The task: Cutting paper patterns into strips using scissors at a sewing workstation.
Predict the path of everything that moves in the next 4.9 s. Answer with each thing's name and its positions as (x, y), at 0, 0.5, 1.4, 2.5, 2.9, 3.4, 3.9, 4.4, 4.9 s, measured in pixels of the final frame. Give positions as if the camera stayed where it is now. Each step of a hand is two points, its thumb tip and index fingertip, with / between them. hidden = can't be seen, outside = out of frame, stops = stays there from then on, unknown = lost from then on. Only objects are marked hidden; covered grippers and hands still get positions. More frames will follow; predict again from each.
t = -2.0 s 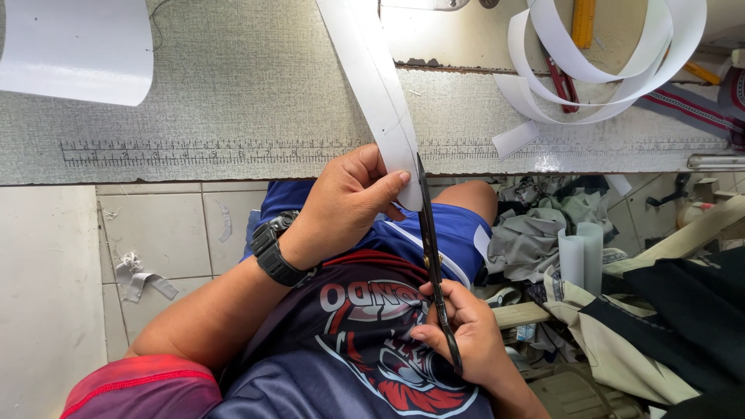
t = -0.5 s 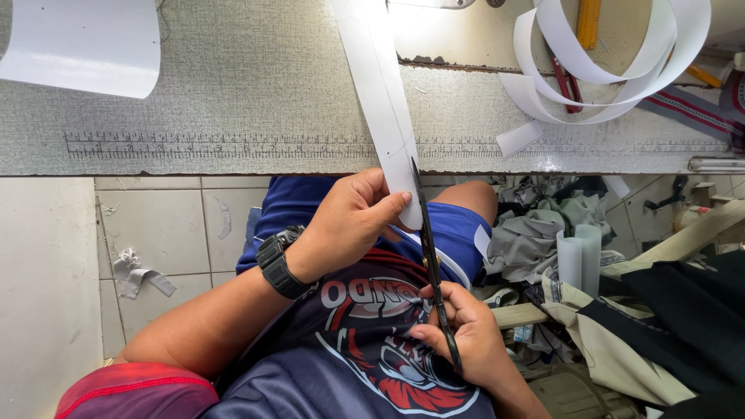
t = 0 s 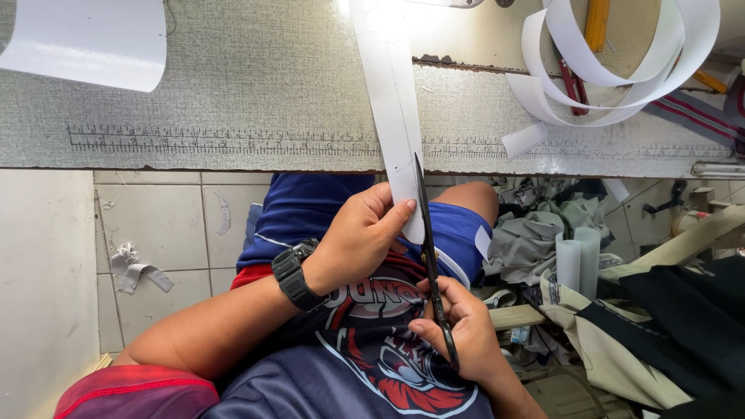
black scissors: (430, 253) (429, 252) (432, 247) (431, 247) (428, 237) (428, 219) (425, 208) stops
long white paper pattern strip: (391, 111) (394, 116) (404, 125) (406, 131) (404, 139) (405, 145) (404, 154) (406, 157) (408, 161)
left hand: (414, 201)/(419, 217) (414, 210)/(419, 224) (416, 213)/(418, 227) (417, 208)/(420, 223) (418, 227)/(418, 240) (425, 253)/(423, 267) (411, 199)/(401, 224) (416, 211)/(419, 226) (422, 230)/(424, 244)
right hand: (412, 322)/(419, 290) (410, 317)/(419, 287) (410, 302)/(415, 276) (409, 300)/(413, 279) (407, 294)/(410, 273) (410, 297)/(411, 268) (413, 310)/(422, 296) (401, 322)/(412, 272) (408, 305)/(412, 270)

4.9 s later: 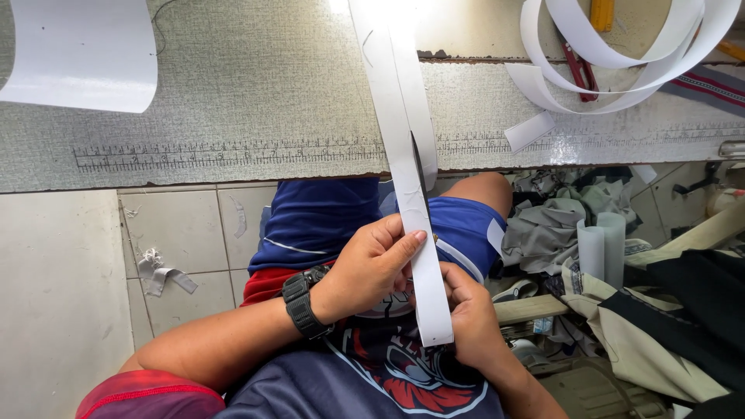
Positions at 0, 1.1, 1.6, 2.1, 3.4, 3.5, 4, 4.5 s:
black scissors: (426, 205) (426, 208) (426, 210) (429, 217) (436, 248) (436, 244) (435, 242) (430, 221)
long white paper pattern strip: (404, 163) (403, 173) (403, 175) (406, 187) (414, 225) (416, 231) (417, 238) (418, 246)
left hand: (421, 233)/(425, 247) (415, 215)/(413, 235) (417, 217)/(417, 235) (421, 239)/(420, 253) (408, 191)/(401, 220) (411, 198)/(400, 226) (413, 206)/(409, 233) (410, 207)/(399, 235)
right hand: (413, 307)/(416, 272) (414, 311)/(418, 274) (414, 313)/(416, 279) (414, 308)/(417, 272) (421, 322)/(423, 286) (419, 321)/(421, 286) (412, 320)/(419, 280) (417, 314)/(423, 283)

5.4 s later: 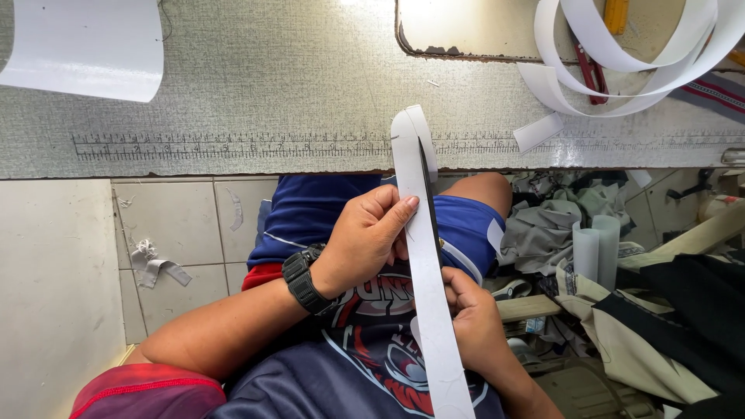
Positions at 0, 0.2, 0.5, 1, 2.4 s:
long white paper pattern strip: (425, 262) (424, 261) (424, 272) (422, 273) (398, 288)
left hand: (415, 200)/(404, 225) (415, 199)/(402, 224) (420, 217)/(407, 239) (417, 207)/(407, 232) (409, 202)/(389, 223)
right hand: (412, 319)/(421, 279) (414, 319)/(420, 280) (421, 304)/(422, 272) stops

